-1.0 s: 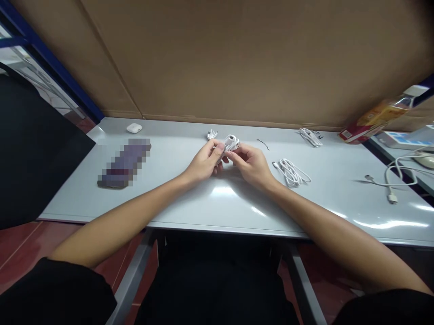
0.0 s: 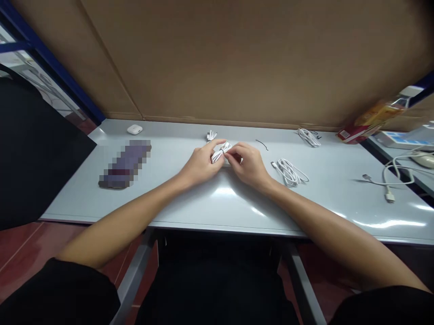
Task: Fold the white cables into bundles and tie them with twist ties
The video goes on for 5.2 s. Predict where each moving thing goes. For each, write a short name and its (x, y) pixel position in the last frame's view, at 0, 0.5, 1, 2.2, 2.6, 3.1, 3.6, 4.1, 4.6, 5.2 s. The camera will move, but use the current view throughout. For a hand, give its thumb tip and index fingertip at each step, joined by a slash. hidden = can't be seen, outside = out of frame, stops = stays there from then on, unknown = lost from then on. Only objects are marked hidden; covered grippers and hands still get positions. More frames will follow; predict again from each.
small white cable bundle with twist tie: (221, 153) (216, 160) (227, 154) (223, 144) stops
white charging cable: (290, 172) (290, 172) (290, 172) (288, 172) (248, 173) (243, 175) (240, 179) (237, 176) (234, 163) (234, 169)
left hand: (224, 158)/(228, 146) (228, 150)/(225, 146) (228, 157)/(219, 175) (225, 156)/(216, 159) (232, 171)/(227, 166) (232, 177)/(231, 177) (231, 176)/(229, 175) (228, 172)/(228, 174) (215, 136)/(214, 146) (215, 156)/(220, 153)
right hand: (228, 155)/(227, 160) (225, 161)/(222, 168) (232, 154)/(229, 161) (284, 164)/(281, 153) (247, 168)/(246, 163) (252, 164)/(254, 167) (245, 176)/(236, 174) (234, 179)/(232, 167) (253, 159)/(243, 145) (257, 154)/(257, 151)

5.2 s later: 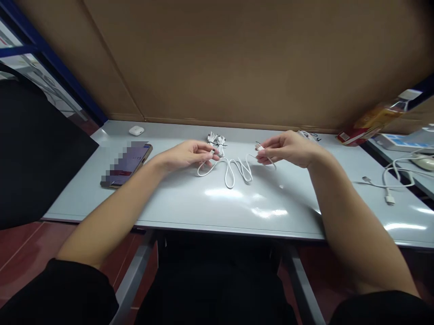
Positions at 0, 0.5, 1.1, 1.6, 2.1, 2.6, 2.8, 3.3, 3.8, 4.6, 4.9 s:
white charging cable: (235, 171) (231, 175) (231, 174) (231, 167) (228, 171) (227, 164) (225, 166) (225, 167) (232, 169) stops
left hand: (216, 158)/(221, 155) (229, 166)/(231, 162) (218, 154)/(218, 149) (193, 151)/(196, 144) (215, 166)/(212, 160) (230, 169)/(232, 166) (229, 168)/(228, 159) (231, 165)/(230, 169) (233, 171)/(219, 181) (222, 172)/(219, 175) (228, 175)/(222, 176)
right hand: (257, 156)/(257, 153) (237, 172)/(238, 167) (249, 162)/(245, 155) (271, 164)/(265, 158) (243, 170)/(250, 164) (226, 166)/(239, 167) (226, 172)/(225, 155) (225, 169)/(225, 173) (230, 177)/(235, 174) (234, 173)/(234, 173) (234, 176)/(233, 174)

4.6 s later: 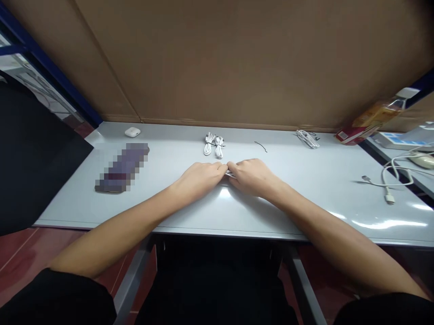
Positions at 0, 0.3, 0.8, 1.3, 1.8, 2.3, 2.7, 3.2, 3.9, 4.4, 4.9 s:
white charging cable: (229, 172) (231, 173) (229, 159) (226, 151) (224, 148) (235, 168) (229, 163) (228, 155) (228, 152) (226, 154) (223, 156)
black twist tie: (261, 146) (261, 146) (261, 145) (246, 143) (224, 159) (226, 167) (220, 164) hidden hidden (226, 158) (224, 160)
left hand: (221, 173)/(218, 177) (226, 176)/(221, 177) (222, 166)/(221, 172) (225, 161)/(216, 166) (226, 149)/(219, 163) (233, 166)/(215, 180) (234, 171)/(216, 178) (231, 160)/(214, 180) (231, 162)/(224, 165) (229, 154)/(223, 164) (228, 154)/(220, 157)
right hand: (233, 174)/(233, 174) (233, 177)/(232, 175) (268, 153)/(269, 153) (254, 146)/(256, 146) (227, 160)/(231, 162) (227, 182)/(217, 163) (221, 173)/(221, 168) (223, 164)/(227, 170) (227, 162)/(229, 169) (227, 159)/(226, 167) (225, 164)/(223, 168)

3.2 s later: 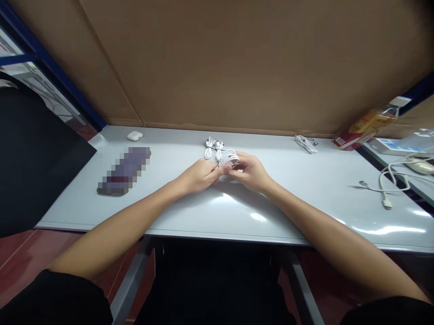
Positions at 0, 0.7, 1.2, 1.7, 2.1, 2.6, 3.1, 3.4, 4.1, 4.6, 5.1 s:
white charging cable: (227, 160) (228, 157) (226, 159) (223, 161) (226, 158) (228, 156) (224, 159) (220, 158) (220, 168) (224, 161) (226, 158)
left hand: (230, 165)/(214, 184) (230, 167)/(223, 169) (228, 159)/(223, 168) (227, 159)/(219, 162) (229, 160)/(221, 163) (229, 161)/(224, 163) (229, 166)/(230, 157) (229, 161)/(224, 163) (226, 165)/(227, 150) (221, 160)/(219, 174) (229, 166)/(220, 176)
right hand: (222, 169)/(226, 175) (226, 166)/(229, 174) (226, 164)/(226, 172) (224, 169)/(222, 173) (224, 166)/(226, 174) (226, 166)/(227, 172) (232, 162)/(228, 168) (230, 165)/(226, 172) (227, 169)/(225, 175) (231, 165)/(232, 174) (237, 159)/(235, 172)

